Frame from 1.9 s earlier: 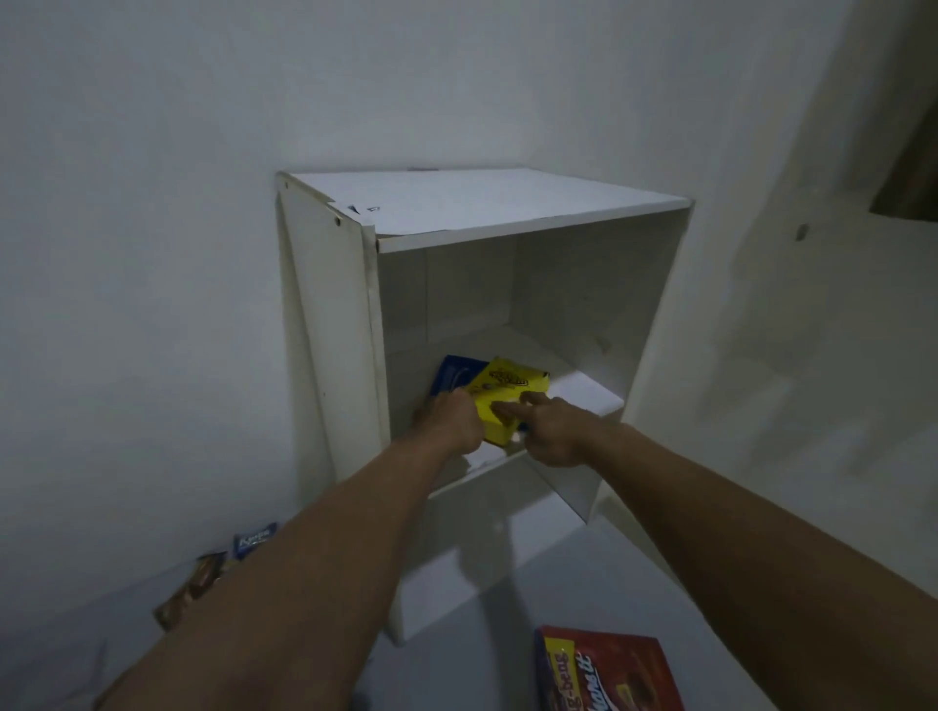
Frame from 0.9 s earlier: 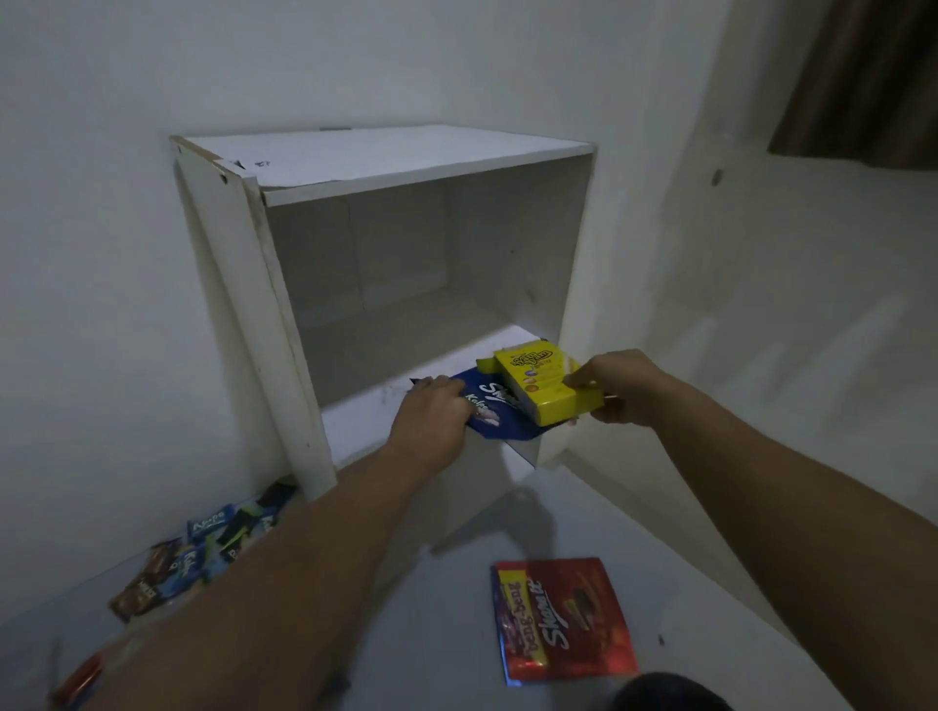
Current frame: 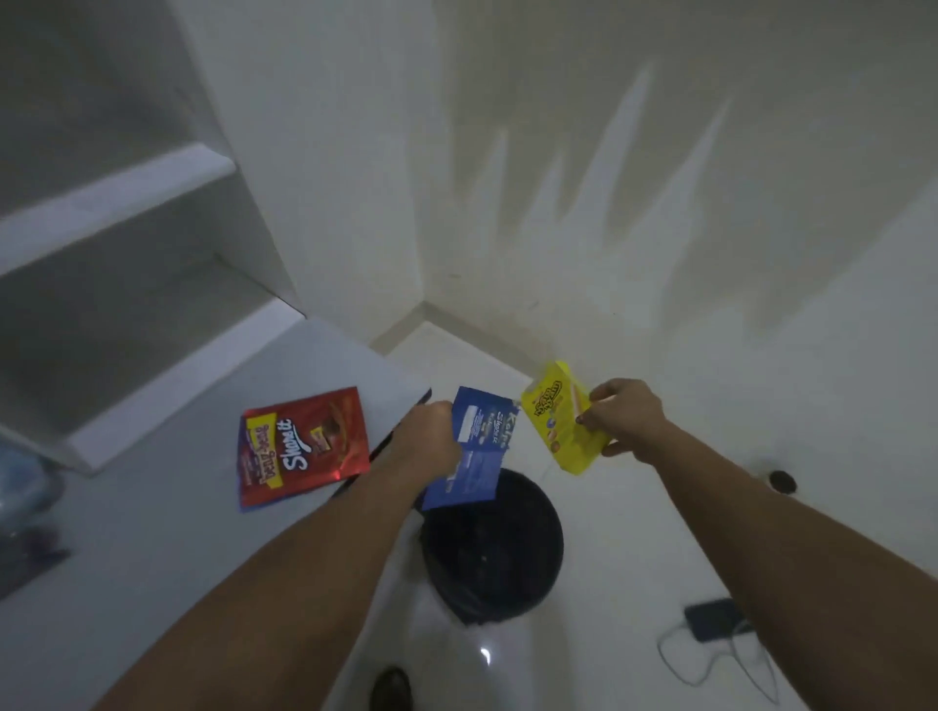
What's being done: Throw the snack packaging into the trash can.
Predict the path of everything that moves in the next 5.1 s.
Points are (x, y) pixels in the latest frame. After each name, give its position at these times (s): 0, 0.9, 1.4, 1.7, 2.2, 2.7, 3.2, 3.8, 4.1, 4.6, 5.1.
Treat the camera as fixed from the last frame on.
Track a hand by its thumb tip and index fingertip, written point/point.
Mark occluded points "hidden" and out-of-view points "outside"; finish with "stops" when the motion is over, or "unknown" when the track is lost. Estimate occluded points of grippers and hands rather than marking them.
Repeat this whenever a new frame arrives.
yellow snack box: (563, 418) (507, 555) (500, 580) (500, 580) (500, 580) (500, 580) (500, 580) hidden hidden hidden hidden
blue snack pouch: (473, 447) (484, 537) (485, 564) (485, 564) (485, 564) (485, 564) (485, 564) (485, 564) (485, 564) hidden hidden
red Share It pouch: (303, 444) (303, 444) (303, 444) (303, 444) (311, 449) (356, 446) (515, 462) (528, 537) (517, 552) (500, 577) (500, 577)
blue Kalpa Share It pouch: hidden hidden hidden hidden (267, 503) (303, 462) (423, 475) (478, 522) (482, 539) (474, 568) (474, 568)
left hand: (451, 441)/(450, 438) (476, 534)/(462, 517) (452, 460)/(438, 442) (344, 427)/(344, 419) (228, 453)/(227, 442) (271, 449)/(264, 447) (383, 464)/(385, 462) (467, 514)/(465, 512) (483, 534)/(472, 519) (471, 505)/(456, 488) (291, 515)/(276, 483)
right hand: (583, 421)/(585, 401) (521, 554)/(534, 542) (493, 464)/(503, 451) (410, 431)/(417, 433) (339, 475)/(357, 477) (376, 485)/(383, 483) (528, 485)/(539, 485) (540, 541)/(543, 543) (522, 546)/(540, 546) (508, 494)/(526, 498) (347, 486)/(376, 456)

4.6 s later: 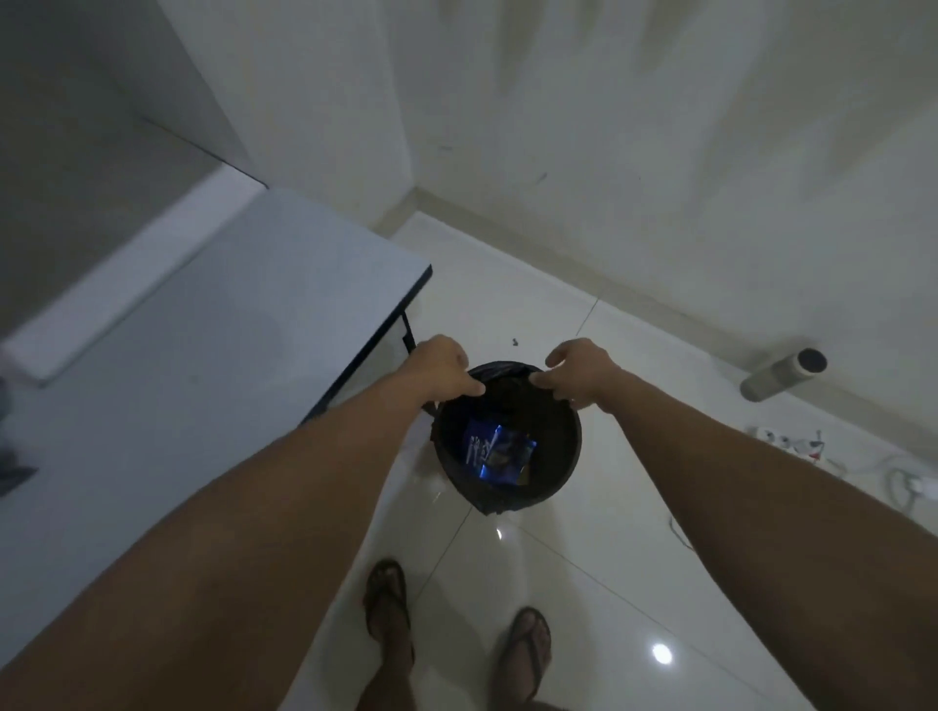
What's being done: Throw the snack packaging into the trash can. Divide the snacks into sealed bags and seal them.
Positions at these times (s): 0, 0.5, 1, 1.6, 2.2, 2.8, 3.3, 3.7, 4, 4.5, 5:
left hand: (486, 391)/(467, 374) (248, 408)/(230, 372) outside outside outside outside outside outside outside outside outside
right hand: (531, 376)/(551, 380) (323, 366)/(360, 329) outside outside outside outside outside outside outside outside outside

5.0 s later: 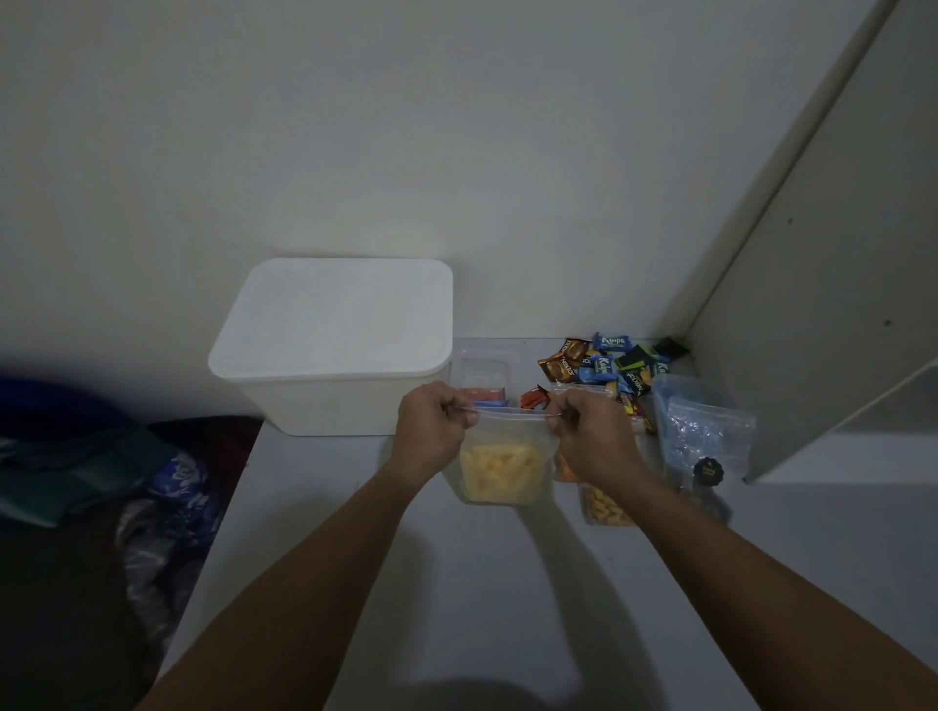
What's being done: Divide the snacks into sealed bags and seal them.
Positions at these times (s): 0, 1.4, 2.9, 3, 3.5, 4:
zip bag of yellow sticks: (504, 457) (506, 449) (501, 450) (504, 452) (503, 438) (499, 448)
left hand: (473, 413)/(470, 410) (504, 413)/(501, 400) (487, 407)/(475, 404) (488, 408)/(475, 407) (495, 390)/(485, 427) (494, 416)/(501, 422)
right hand: (560, 421)/(546, 423) (530, 415)/(532, 407) (554, 414)/(558, 412) (558, 413)/(561, 411) (539, 422)/(548, 422) (530, 412)/(534, 425)

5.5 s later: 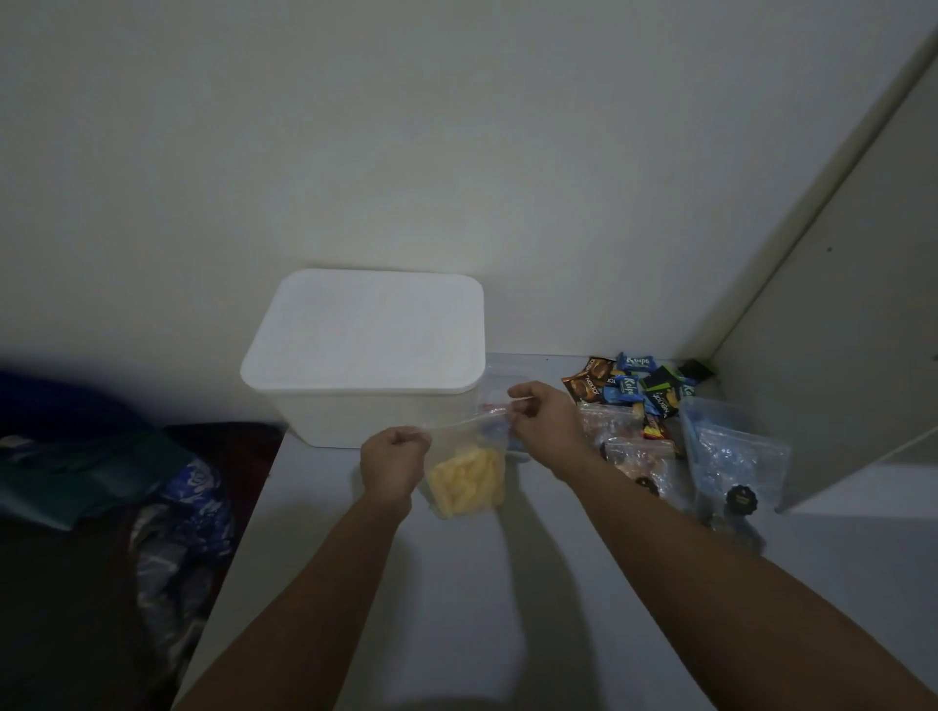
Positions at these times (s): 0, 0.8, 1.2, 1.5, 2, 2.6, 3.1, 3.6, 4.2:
zip bag of nuts: hidden (659, 498) (668, 499) (668, 505) (647, 498) (639, 492) (646, 483) (665, 495) (671, 491)
left hand: (426, 438)/(424, 434) (632, 489)/(634, 474) (632, 478)/(632, 461) (623, 479)/(619, 466) (591, 471)/(585, 459) (585, 460)/(579, 441) (597, 454)/(598, 431) (628, 458)/(626, 455) (630, 455)/(628, 448)
right hand: (517, 421)/(509, 397) (659, 489)/(667, 467) (658, 468)/(666, 456) (653, 476)/(657, 461) (666, 473)/(655, 465) (660, 467)/(651, 456) (660, 459)/(675, 469) stops

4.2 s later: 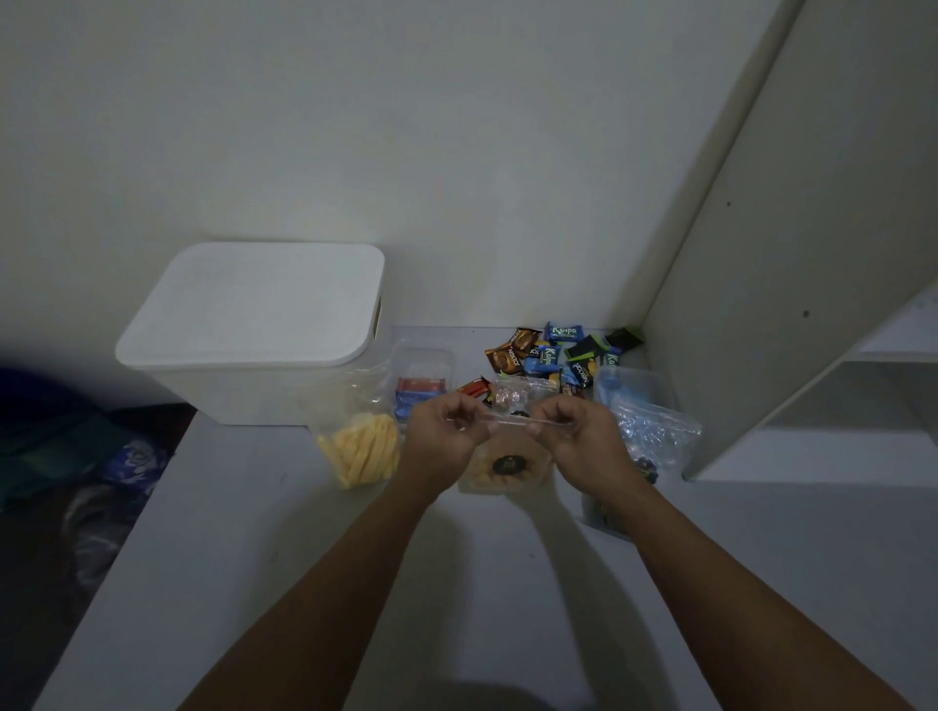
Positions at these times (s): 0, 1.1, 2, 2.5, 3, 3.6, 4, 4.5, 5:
zip bag of nuts: (507, 459) (505, 450) (502, 439) (496, 459) (403, 476) (384, 470) (371, 466) stops
zip bag of orange snacks: (520, 402) (520, 402) (520, 402) (520, 402) (520, 402) (506, 436) (518, 420) (508, 419) (493, 420)
left hand: (494, 424)/(490, 417) (486, 411)/(478, 407) (490, 422)/(495, 425) (456, 421)/(457, 404) (357, 452)/(363, 455) (406, 427)/(376, 395) (506, 427)/(496, 404) (497, 409)/(501, 393) (467, 396)/(474, 384)
right hand: (531, 426)/(533, 432) (540, 417)/(553, 422) (523, 414)/(528, 433) (516, 410)/(521, 433) (425, 428)/(422, 428) (496, 405)/(489, 397) (524, 401)/(541, 396) (550, 393)/(542, 391) (544, 404)/(531, 391)

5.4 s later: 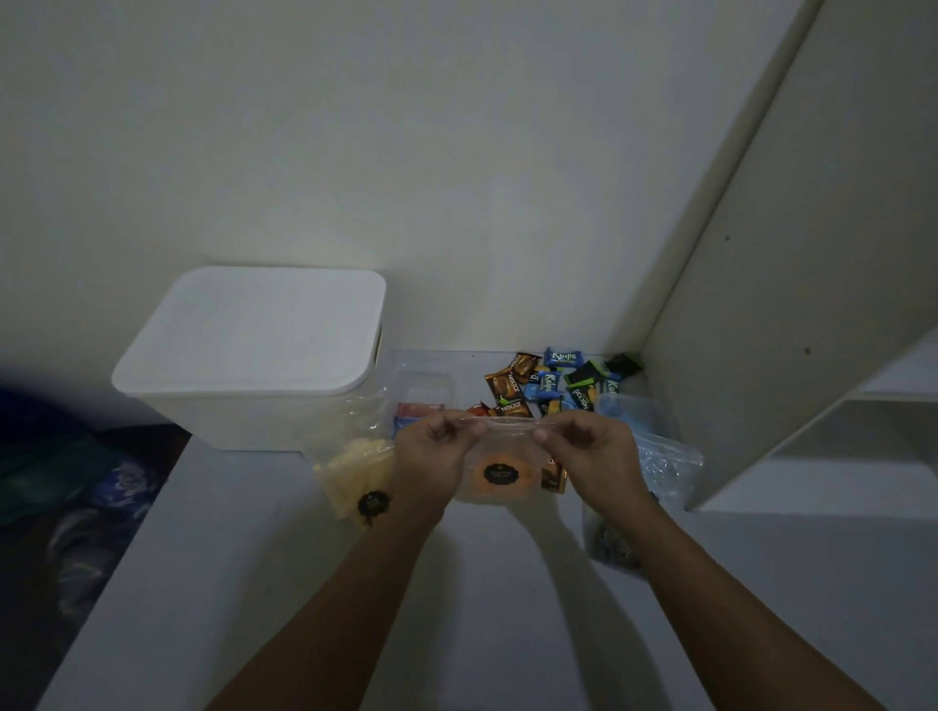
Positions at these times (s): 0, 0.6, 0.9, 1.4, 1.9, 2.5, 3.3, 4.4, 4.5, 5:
zip bag of orange snacks: (500, 465) (509, 468) (511, 471) (517, 466) (510, 469) (512, 470) (496, 460) (483, 463) (478, 467) (435, 517)
left hand: (481, 427)/(481, 422) (505, 424)/(505, 419) (510, 426)/(509, 422) (509, 422)/(508, 418) (498, 423)/(501, 420) (506, 421)/(509, 420) (485, 408)/(486, 408) (468, 421)/(478, 426) (471, 427)/(479, 429) (417, 480)/(418, 480)
right hand: (537, 433)/(534, 428) (540, 425)/(541, 427) (534, 425)/(532, 427) (538, 420)/(538, 426) (530, 426)/(529, 429) (524, 424)/(529, 434) (534, 422)/(543, 424) (504, 430)/(507, 426) (507, 426)/(505, 430) (465, 442)/(469, 465)

